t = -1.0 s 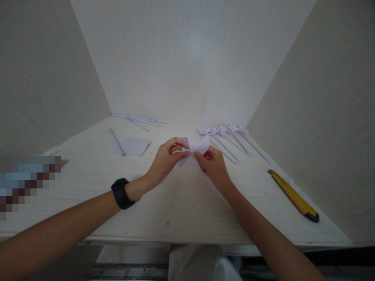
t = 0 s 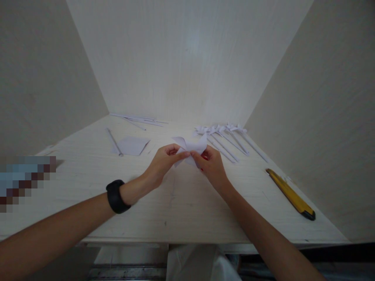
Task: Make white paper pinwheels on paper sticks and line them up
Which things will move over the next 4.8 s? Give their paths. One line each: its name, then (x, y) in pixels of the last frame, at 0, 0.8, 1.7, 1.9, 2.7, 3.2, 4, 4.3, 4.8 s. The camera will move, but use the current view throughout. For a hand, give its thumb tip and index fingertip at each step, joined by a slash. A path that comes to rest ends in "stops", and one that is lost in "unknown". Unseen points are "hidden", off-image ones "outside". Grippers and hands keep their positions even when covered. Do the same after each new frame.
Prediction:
left hand: (192, 153)/(186, 157) (192, 152)/(187, 151) (194, 154)/(181, 155) (192, 152)/(183, 152) (193, 153)/(193, 151) (191, 152)/(191, 154) (189, 151)/(187, 155) (190, 151)/(187, 156) (191, 154)/(190, 154)

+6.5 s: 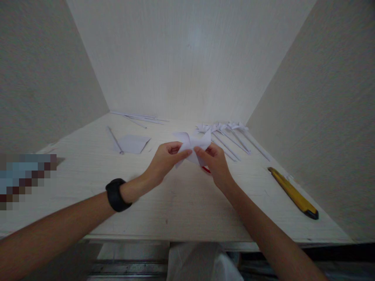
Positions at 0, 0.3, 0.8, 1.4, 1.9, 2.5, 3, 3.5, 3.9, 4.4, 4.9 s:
left hand: (194, 151)/(194, 150) (195, 152)/(194, 150) (192, 151)/(192, 150) (192, 149)/(192, 151) (191, 149)/(188, 153) (192, 149)/(187, 154) (191, 150)/(190, 152) (190, 148)/(188, 153) (190, 150)/(190, 152) (190, 153)/(189, 155) (191, 153)/(192, 152)
right hand: (194, 147)/(192, 147) (193, 148)/(193, 146) (191, 150)/(191, 148) (191, 150)/(190, 149) (190, 150)/(190, 150) (191, 149)/(190, 151) (192, 150)/(191, 150) (192, 149)/(191, 152) (191, 151)/(190, 151) (192, 153)/(192, 154) (191, 153)/(193, 156)

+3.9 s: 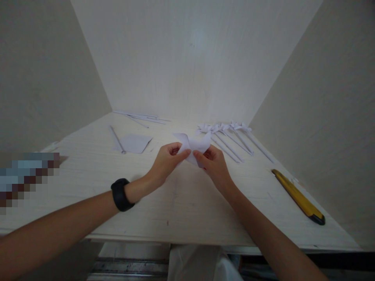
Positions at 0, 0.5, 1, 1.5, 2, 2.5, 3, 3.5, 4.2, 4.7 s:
white paper pinwheel head: (192, 145) (192, 149) (193, 150) (192, 149) (191, 147) (186, 143) stops
left hand: (193, 151)/(192, 152) (193, 153)/(192, 156) (194, 154)/(194, 153) (193, 152)/(191, 154) (193, 149)/(192, 150) (185, 146)/(183, 150) (182, 144)/(178, 149) (183, 144)/(180, 148) (183, 145)/(181, 147) (185, 148)/(183, 150)
right hand: (194, 152)/(193, 152) (195, 154)/(194, 155) (194, 154)/(195, 157) (209, 143)/(205, 146) (275, 172)/(270, 173) (203, 131)/(201, 132) (204, 134)/(203, 134) (188, 144)/(191, 148) (188, 145)/(189, 151) (183, 145)/(191, 154)

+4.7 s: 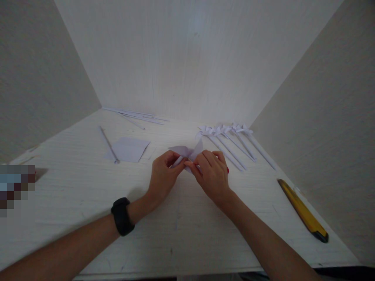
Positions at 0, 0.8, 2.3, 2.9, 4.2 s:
right hand: (186, 159)/(195, 167) (190, 158)/(195, 167) (188, 162)/(185, 153) (190, 160)/(187, 154) (190, 160)/(188, 152)

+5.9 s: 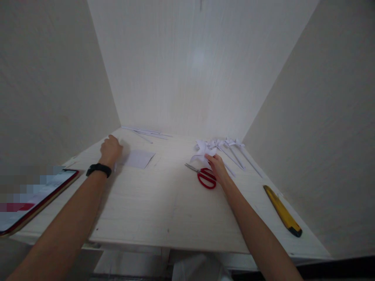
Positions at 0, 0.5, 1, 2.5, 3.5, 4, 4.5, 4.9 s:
white paper pinwheel head: (204, 153) (209, 151) (212, 151) (206, 151) (206, 152) (205, 153) stops
rolled white paper stick: (118, 151) (177, 147) (186, 155) (180, 172) (180, 172) (180, 176) stops
left hand: (126, 145)/(121, 141) (178, 147)/(181, 149) (186, 157)/(189, 162) (190, 162)/(191, 168) (192, 164)/(192, 170) stops

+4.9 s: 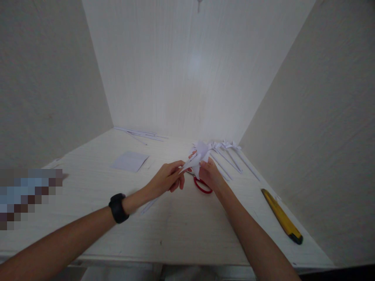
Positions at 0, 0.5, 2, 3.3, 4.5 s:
white paper pinwheel head: (199, 155) (200, 155) (198, 157) (205, 151) (171, 126)
rolled white paper stick: (172, 180) (173, 181) (172, 183) (181, 185) (177, 158)
left hand: (188, 169)/(189, 174) (188, 168)/(190, 174) (188, 168)/(189, 175) (191, 187)/(187, 187) (183, 163)/(184, 161)
right hand: (199, 162)/(194, 155) (200, 161)/(194, 155) (197, 162)/(192, 156) (207, 150)/(201, 149) (179, 183)/(178, 178)

